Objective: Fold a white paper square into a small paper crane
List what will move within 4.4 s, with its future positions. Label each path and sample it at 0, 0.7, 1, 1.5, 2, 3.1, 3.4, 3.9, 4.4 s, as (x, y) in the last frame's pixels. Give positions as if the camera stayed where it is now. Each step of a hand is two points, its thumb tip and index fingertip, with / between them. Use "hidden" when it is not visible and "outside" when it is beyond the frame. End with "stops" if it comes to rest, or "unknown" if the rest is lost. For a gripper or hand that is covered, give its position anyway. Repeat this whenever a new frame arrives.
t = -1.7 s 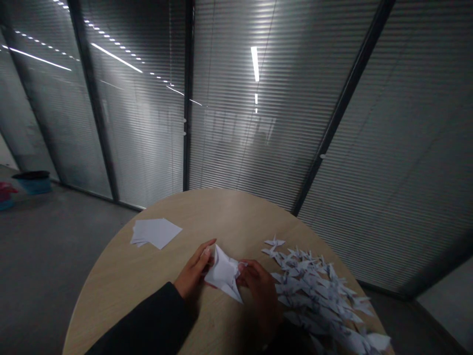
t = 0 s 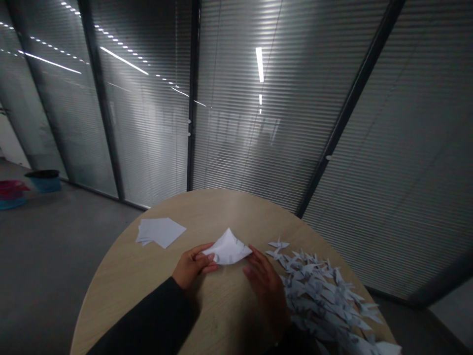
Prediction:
partly folded white paper crane: (228, 249) (228, 263) (226, 265) (223, 267) (224, 269) (223, 277) (227, 264) (232, 261) (232, 266)
left hand: (218, 257)/(217, 246) (220, 254)/(220, 253) (221, 257)/(218, 251) (220, 257)/(219, 255) (220, 259)/(220, 258) (224, 270)/(231, 260) (215, 250)/(220, 241) (219, 259)/(220, 250) (219, 260)/(219, 254)
right hand: (246, 265)/(248, 248) (246, 261)/(241, 263) (245, 263)/(241, 255) (241, 272)/(237, 263) (241, 273)/(237, 263) (242, 271)/(236, 271) (251, 266)/(247, 262) (252, 264)/(248, 257) (249, 265)/(244, 257)

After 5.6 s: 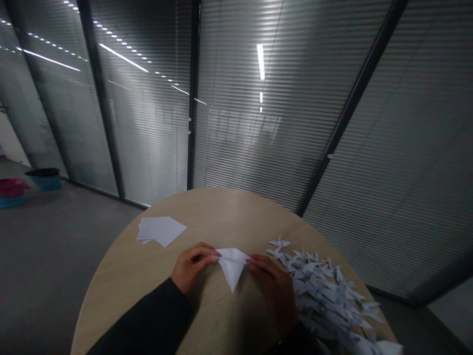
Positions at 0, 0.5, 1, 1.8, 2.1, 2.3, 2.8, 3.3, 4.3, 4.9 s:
partly folded white paper crane: (233, 266) (230, 269) (229, 269) (229, 270) (229, 270) (229, 269) (232, 263) (234, 265) (239, 281) (238, 282)
left hand: (220, 256)/(219, 257) (223, 265)/(223, 262) (221, 261)/(221, 253) (222, 261)/(223, 254) (222, 260)/(222, 247) (220, 259)/(216, 239) (216, 255)/(213, 241) (216, 254)/(214, 251) (226, 269)/(226, 264) (230, 276)/(227, 256)
right hand: (251, 264)/(246, 263) (242, 272)/(240, 270) (244, 267)/(243, 267) (244, 268)/(239, 271) (243, 269)/(239, 272) (244, 268)/(240, 272) (247, 263)/(244, 267) (248, 262)/(244, 266) (233, 277)/(229, 275) (235, 278)/(230, 277)

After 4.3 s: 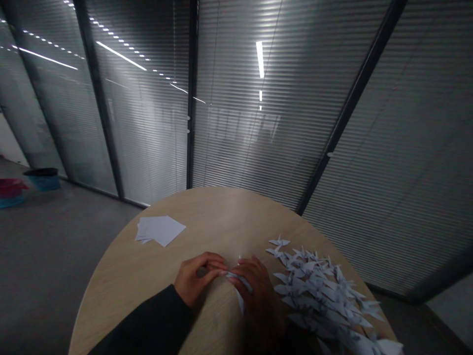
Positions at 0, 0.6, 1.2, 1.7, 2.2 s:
left hand: (225, 270)/(224, 264) (228, 276)/(226, 256) (229, 280)/(229, 258) (228, 281)/(230, 276) (229, 278)/(230, 276)

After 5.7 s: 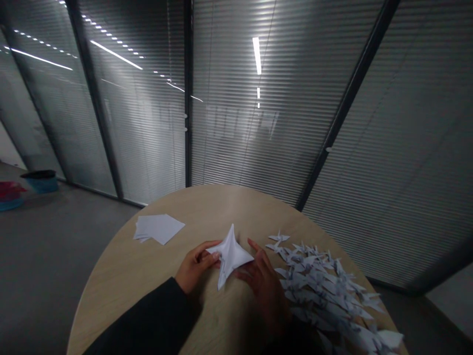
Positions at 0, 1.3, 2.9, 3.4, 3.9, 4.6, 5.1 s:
right hand: (257, 251)/(249, 240) (244, 262)/(241, 252) (245, 262)/(245, 251) unknown

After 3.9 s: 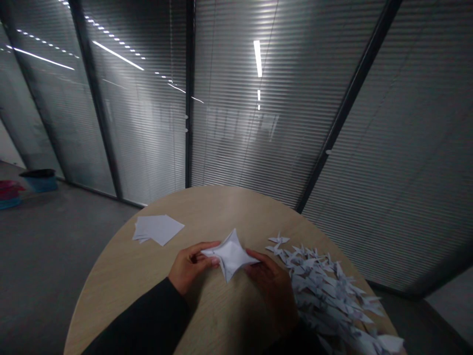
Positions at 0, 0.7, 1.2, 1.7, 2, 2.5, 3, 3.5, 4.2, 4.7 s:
partly folded white paper crane: (231, 255) (235, 257) (236, 256) (237, 256) (234, 255) (231, 252) (229, 250) (232, 256) (231, 264) (229, 266)
left hand: (221, 261)/(220, 246) (216, 256)/(220, 246) (215, 255)/(216, 248) (211, 253)/(215, 248) (209, 250)/(212, 247) (207, 246)/(209, 245) (206, 244)/(207, 245) (209, 246)/(209, 248) (221, 263)/(217, 254) (219, 258)/(216, 258)

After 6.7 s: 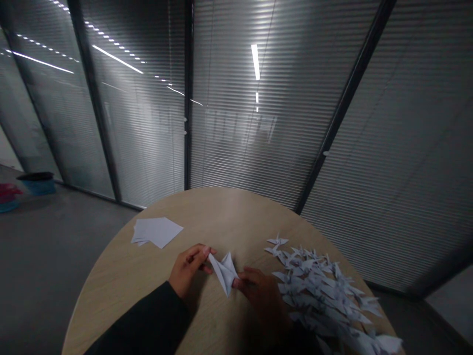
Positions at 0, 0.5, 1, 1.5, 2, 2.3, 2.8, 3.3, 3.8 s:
partly folded white paper crane: (225, 272) (221, 268) (228, 265) (229, 267) (231, 272) (230, 271) (229, 261) (228, 259) (231, 257)
left hand: (213, 248)/(216, 256) (209, 245)/(213, 256) (218, 259)/(224, 250) (227, 271)/(228, 254) (227, 273)/(228, 252) (225, 272)/(225, 251) (220, 264)/(221, 257) (218, 257)/(217, 251) (217, 257)/(216, 250)
right hand: (236, 280)/(228, 280) (234, 276)/(228, 288) (237, 271)/(235, 289) (252, 258)/(247, 248) (241, 270)/(239, 256) (239, 271)/(237, 264) (243, 267)/(241, 265) (246, 265)/(244, 259) (249, 264)/(245, 260)

